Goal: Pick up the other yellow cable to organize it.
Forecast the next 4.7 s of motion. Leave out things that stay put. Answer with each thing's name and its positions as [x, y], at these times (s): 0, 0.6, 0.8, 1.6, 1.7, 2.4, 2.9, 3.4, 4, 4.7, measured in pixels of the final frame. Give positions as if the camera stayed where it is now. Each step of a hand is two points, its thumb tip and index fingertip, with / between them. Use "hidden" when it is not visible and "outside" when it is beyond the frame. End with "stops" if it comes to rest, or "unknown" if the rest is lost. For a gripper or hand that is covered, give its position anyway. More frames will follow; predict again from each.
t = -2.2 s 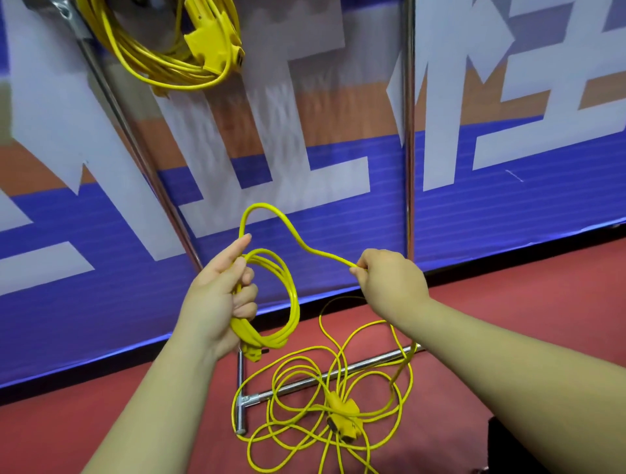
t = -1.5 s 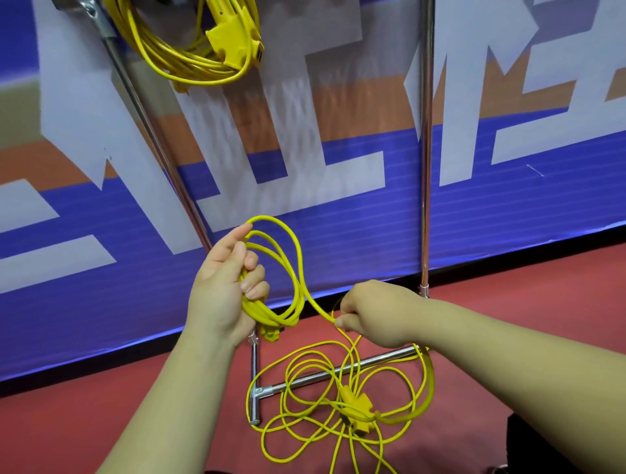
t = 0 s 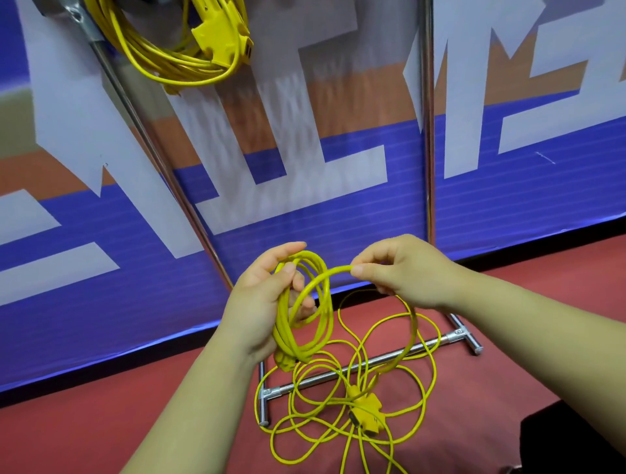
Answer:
yellow extension cable: [301, 350] [294, 346] [301, 351] [285, 322] [286, 324] [275, 345] [299, 348] [280, 335] [316, 352] [286, 324]
left hand: [296, 266]/[308, 247] [291, 269]/[302, 253] [302, 272]/[310, 255] [275, 257]/[276, 229] [272, 256]/[273, 230] [275, 273]/[288, 259] [311, 272]/[317, 259] [279, 267]/[290, 258] [354, 307]/[353, 310] [268, 240]/[278, 244]
right hand: [351, 268]/[353, 276] [345, 305]/[353, 305] [343, 304]/[347, 305] [364, 320]/[369, 309] [363, 325]/[369, 313] [345, 265]/[341, 265] [337, 272]/[356, 263] [356, 278]/[359, 270] [339, 244]/[342, 236] [311, 335]/[322, 318]

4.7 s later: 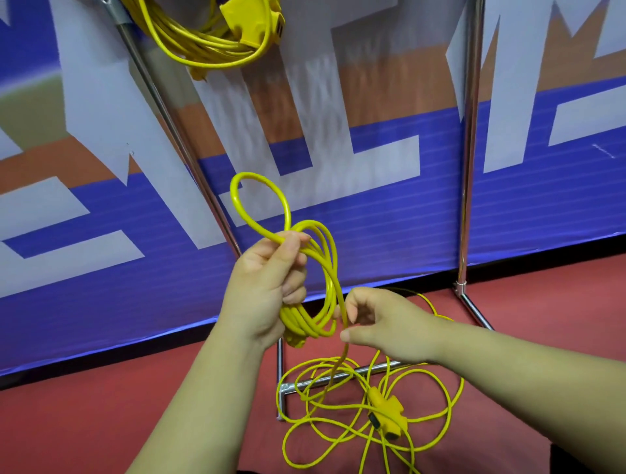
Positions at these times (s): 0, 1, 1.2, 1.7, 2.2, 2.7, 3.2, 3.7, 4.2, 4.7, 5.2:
yellow extension cable: [313, 327] [276, 364] [274, 352] [274, 330] [275, 328] [283, 343] [318, 355] [306, 339] [276, 334] [253, 291] [318, 349]
left hand: [297, 237]/[308, 242] [283, 282]/[301, 266] [269, 270]/[283, 253] [239, 254]/[244, 240] [241, 255]/[243, 241] [292, 273]/[308, 267] [320, 273]/[336, 267] [318, 262]/[324, 268] [265, 258]/[270, 241] [222, 189]/[233, 160] [308, 254]/[325, 237]
right hand: [338, 340]/[351, 322] [416, 272]/[408, 278] [427, 317]/[421, 323] [377, 311]/[379, 309] [376, 340]/[391, 345] [363, 315]/[378, 332] [373, 293]/[380, 306] [358, 302]/[366, 298] [377, 236]/[388, 237] [379, 275]/[395, 281] [377, 365]/[404, 378]

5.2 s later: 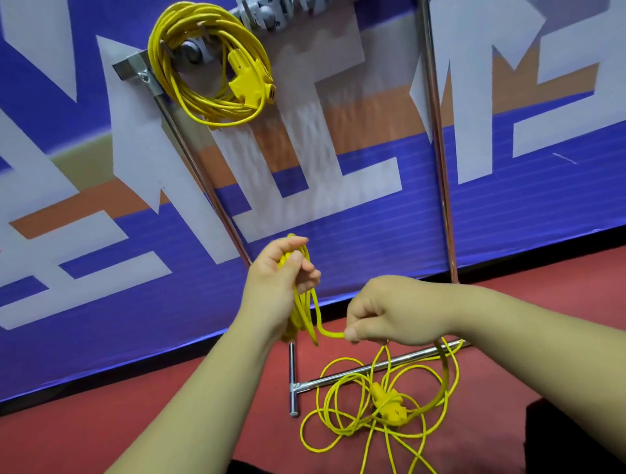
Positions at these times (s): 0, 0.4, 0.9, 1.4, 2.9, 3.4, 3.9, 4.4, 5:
yellow extension cable: [303, 321] [315, 336] [278, 322] [287, 329] [303, 326] [281, 315] [326, 344] [305, 312] [276, 309]
left hand: [296, 256]/[307, 242] [322, 275]/[332, 264] [275, 269]/[285, 259] [294, 275]/[304, 267] [303, 270]/[314, 256] [293, 276]/[298, 263] [357, 314]/[358, 308] [314, 263]/[321, 266] [247, 245]/[260, 242]
right hand: [343, 328]/[364, 338] [340, 270]/[347, 289] [341, 263]/[344, 266] [317, 295]/[323, 297] [337, 264]/[345, 259] [348, 276]/[352, 268] [329, 251]/[333, 243] [348, 295]/[362, 282] [316, 312]/[326, 302]

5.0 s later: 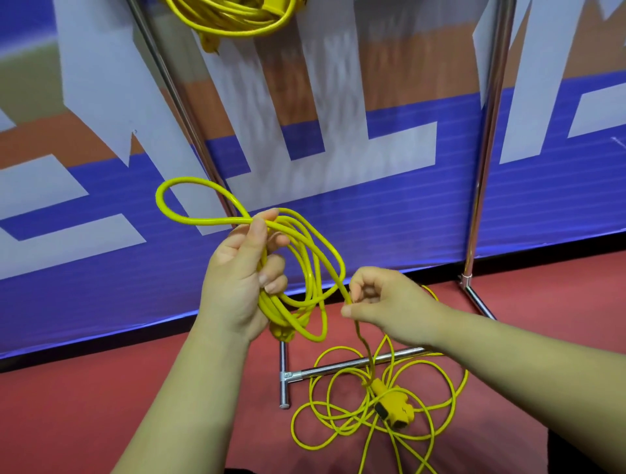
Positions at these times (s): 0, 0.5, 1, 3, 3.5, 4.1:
yellow extension cable: [296, 313] [279, 337] [289, 327] [345, 356] [357, 338] [370, 327]
left hand: [263, 221]/[282, 217] [287, 265]/[302, 252] [285, 257]/[297, 242] [306, 268]/[310, 223] [299, 245]/[306, 213] [346, 287]/[331, 225]
right hand: [342, 314]/[359, 303] [425, 291]/[423, 298] [376, 358]/[357, 357] [368, 251]/[348, 217] [377, 223]/[354, 205] [384, 213]/[372, 192]

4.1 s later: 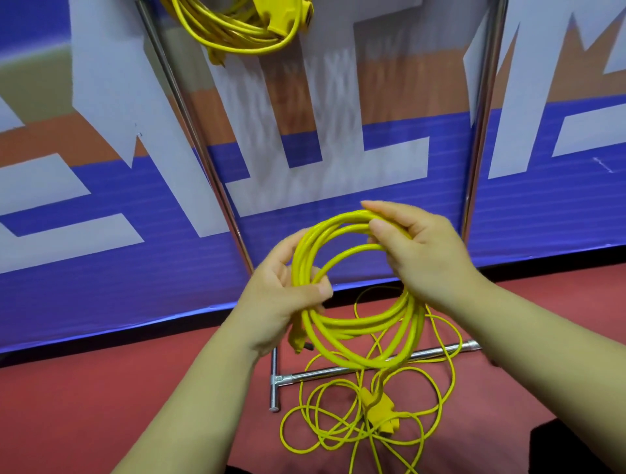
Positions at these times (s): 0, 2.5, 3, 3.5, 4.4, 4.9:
yellow extension cable: [357, 327] hidden [303, 322] [313, 319] [357, 324] [362, 341]

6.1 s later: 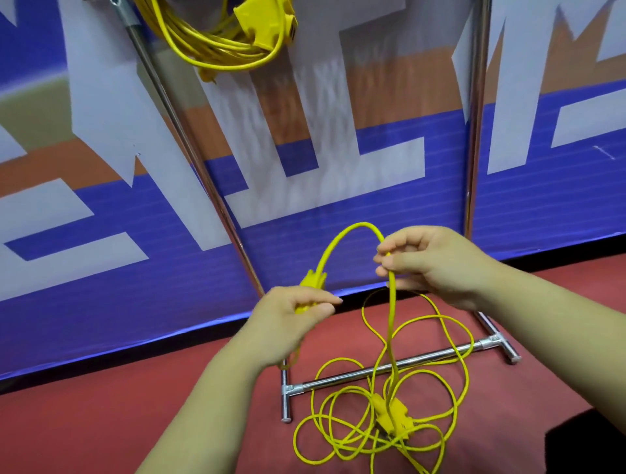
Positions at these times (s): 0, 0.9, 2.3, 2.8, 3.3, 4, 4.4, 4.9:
yellow extension cable: [313, 288] [345, 322] [311, 355] [325, 356] [305, 341] [327, 352] [357, 360] [328, 344]
left hand: [329, 304]/[340, 301] [325, 246]/[341, 255] [306, 282]/[321, 275] [325, 285]/[337, 279] [284, 266]/[291, 255] [332, 286]/[336, 277] [358, 288]/[362, 275] [300, 259]/[304, 241]
right hand: [382, 263]/[381, 252] [381, 329]/[387, 308] [377, 285]/[386, 273] [407, 235]/[402, 233] [420, 337]/[417, 338] [381, 305]/[374, 310] [392, 252]/[384, 257] [395, 287]/[401, 281]

